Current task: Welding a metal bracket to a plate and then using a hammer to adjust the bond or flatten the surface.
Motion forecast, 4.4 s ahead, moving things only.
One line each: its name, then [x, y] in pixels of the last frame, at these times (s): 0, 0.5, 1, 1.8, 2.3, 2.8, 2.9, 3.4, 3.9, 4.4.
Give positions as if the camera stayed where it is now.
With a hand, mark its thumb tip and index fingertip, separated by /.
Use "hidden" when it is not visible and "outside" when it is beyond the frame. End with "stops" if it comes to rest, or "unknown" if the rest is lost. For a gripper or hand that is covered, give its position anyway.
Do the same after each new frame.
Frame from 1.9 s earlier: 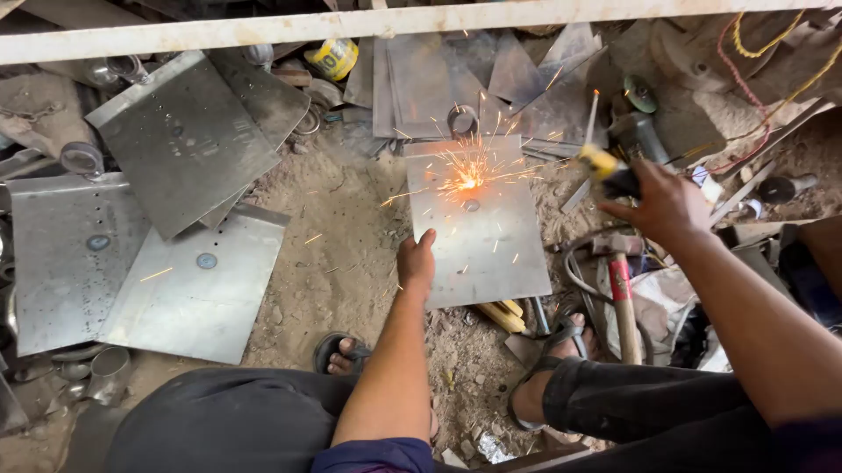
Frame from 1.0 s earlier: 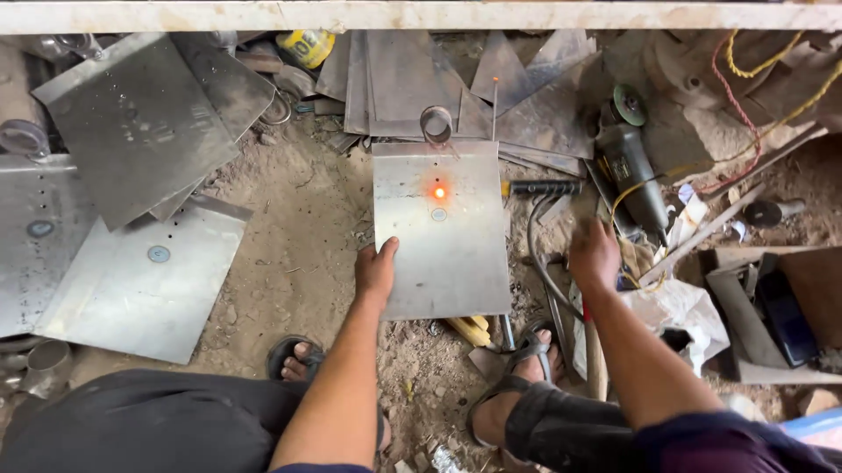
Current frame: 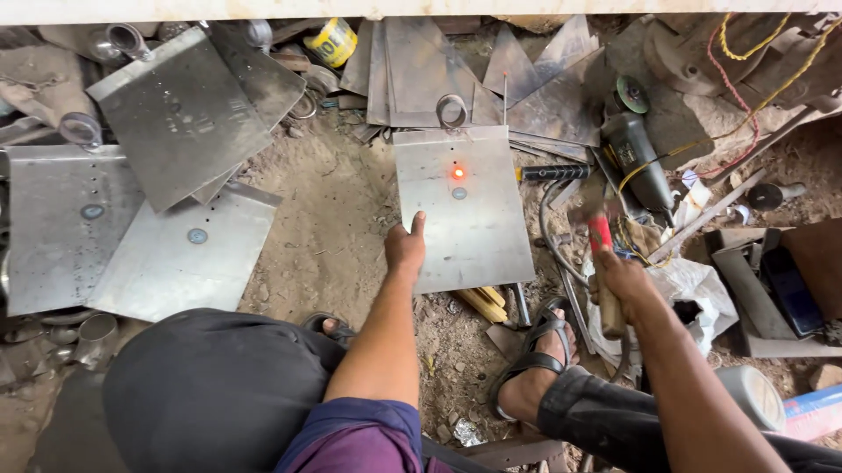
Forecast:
hammer with red-banded wooden handle: [601, 240] [488, 181] hidden [360, 29] [378, 44] [447, 156] [439, 135] [419, 157] [378, 114] hidden
right hand: [602, 250]/[599, 273] [523, 227]/[526, 241] [542, 170]/[543, 180] [536, 181]/[535, 189] [536, 177]/[534, 200] [499, 216]/[508, 245] [502, 206]/[508, 235] [492, 217]/[515, 226] [509, 200]/[531, 203] [550, 159]/[546, 180]

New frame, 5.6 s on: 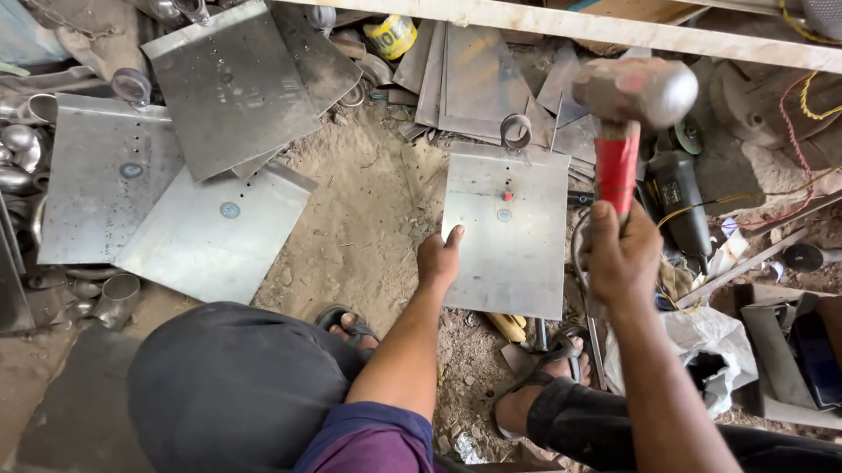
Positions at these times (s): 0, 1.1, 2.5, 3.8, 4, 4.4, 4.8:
hammer with red-banded wooden handle: [616, 173] [614, 180] [551, 222] [573, 184] [609, 191] [606, 164] [552, 196]
left hand: [461, 227]/[451, 256] [465, 223]/[461, 249] [462, 229]/[455, 237] [466, 226]/[462, 238] [467, 226]/[465, 237] [462, 222]/[460, 247] [470, 221]/[452, 238]
right hand: [597, 202]/[591, 223] [600, 215]/[591, 237] [549, 240]/[552, 266] [576, 214]/[579, 243] [590, 222]/[591, 225] [597, 205]/[589, 234] [546, 228]/[545, 253]

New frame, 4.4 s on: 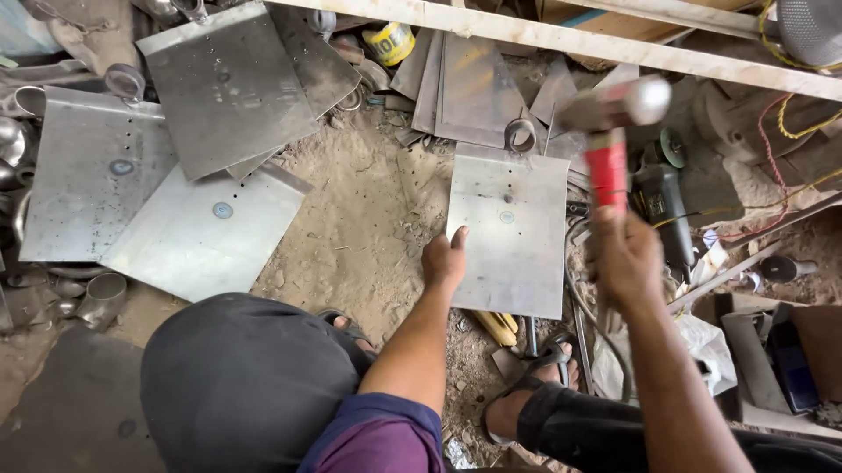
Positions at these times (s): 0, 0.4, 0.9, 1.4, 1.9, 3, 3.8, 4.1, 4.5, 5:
steel plate with ring bracket: [507, 231] [510, 238] [517, 249] [504, 240] [511, 241] [511, 245] [504, 237] [491, 245] [504, 243] [513, 235]
hammer with red-banded wooden handle: [608, 177] [554, 207] [571, 215] [532, 244] [550, 242] [555, 225] [625, 190] [554, 208] [538, 225] [553, 225]
left hand: [464, 230]/[460, 255] [471, 230]/[452, 246] [474, 241]/[459, 257] [464, 236]/[457, 253] [469, 236]/[458, 253] [469, 239]/[456, 254] [460, 227]/[459, 245] [446, 235]/[438, 257] [459, 232]/[457, 238] [468, 225]/[467, 246]
right hand: [598, 217]/[590, 245] [548, 238]/[545, 263] [572, 232]/[569, 265] [530, 265]/[550, 288] [545, 261]/[567, 277] [556, 247]/[555, 279] [612, 212]/[604, 242] [559, 233]/[567, 263] [537, 245]/[553, 263] [561, 245]/[583, 260]

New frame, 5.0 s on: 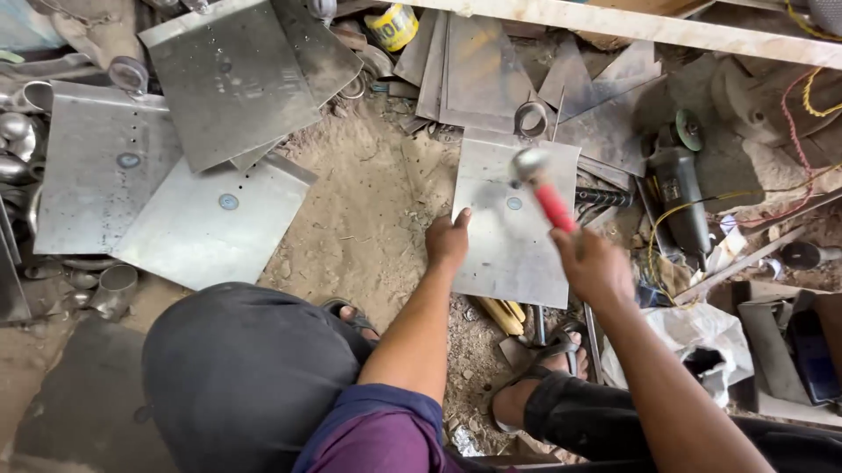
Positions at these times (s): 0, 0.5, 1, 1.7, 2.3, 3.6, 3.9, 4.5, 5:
hammer with red-banded wooden handle: [554, 208] [580, 210] [596, 198] [549, 197] [579, 172] [625, 174] [576, 197] [585, 185] [597, 179]
left hand: [468, 210]/[468, 231] [472, 211]/[471, 238] [467, 211]/[463, 237] [468, 215]/[461, 228] [475, 215]/[461, 238] [456, 213]/[454, 242] stops
right hand: [562, 227]/[585, 243] [565, 232]/[587, 239] [580, 214]/[596, 229] [563, 227]/[577, 251] [590, 203]/[580, 241] [599, 204]/[596, 226] [581, 221]/[568, 248] [584, 209]/[572, 241] [592, 210]/[591, 241]

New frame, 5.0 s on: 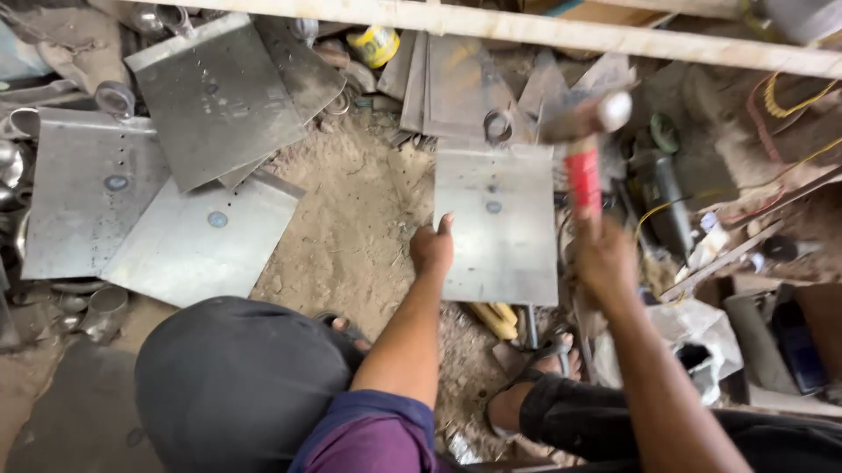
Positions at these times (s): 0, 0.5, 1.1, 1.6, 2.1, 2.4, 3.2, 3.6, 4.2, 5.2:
steel plate with ring bracket: [495, 223] [495, 231] [501, 227] [505, 227] [513, 228] [508, 230] [497, 225] [505, 231] [500, 227] [494, 227]
hammer with red-banded wooden handle: [584, 181] [564, 187] [605, 184] [622, 186] [587, 189] [547, 223] [643, 138] [565, 167] [642, 95] [523, 164]
left hand: [450, 213]/[446, 245] [450, 219]/[434, 241] [457, 214]/[446, 236] [461, 211]/[447, 231] [465, 209]/[452, 234] [463, 208]/[449, 227] [448, 212]/[444, 235] [455, 220]/[446, 243] [454, 213]/[448, 241] [445, 214]/[450, 249]
right hand: [581, 213]/[581, 244] [571, 217]/[568, 246] [609, 211]/[601, 243] [613, 212]/[610, 245] [583, 221]/[598, 247] [556, 243]/[574, 270] [632, 187]/[621, 220] [562, 208]/[567, 239] [622, 147]/[612, 196] [544, 196]/[564, 238]

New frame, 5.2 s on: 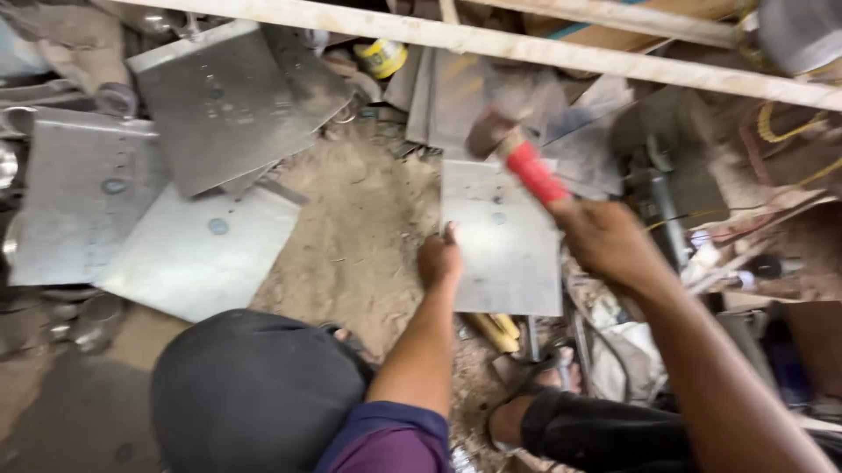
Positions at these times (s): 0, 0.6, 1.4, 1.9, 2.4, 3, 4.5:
steel plate with ring bracket: [501, 235] [517, 227] [521, 222] [510, 226] [514, 233] [509, 230] [519, 239]
hammer with red-banded wooden handle: [535, 173] [608, 146] [575, 215] [589, 206] [612, 203] [552, 224] [548, 222]
left hand: [453, 221]/[457, 256] [463, 217]/[465, 244] [469, 210]/[475, 240] [456, 217]/[464, 245] [462, 222]/[467, 250] [455, 220]/[461, 247] [462, 219]/[466, 244]
right hand: [556, 205]/[574, 246] [615, 189]/[611, 218] [573, 240]/[596, 261] [568, 230]/[580, 255] [587, 231]/[618, 233] [564, 247]/[583, 270] [558, 252]/[582, 269]

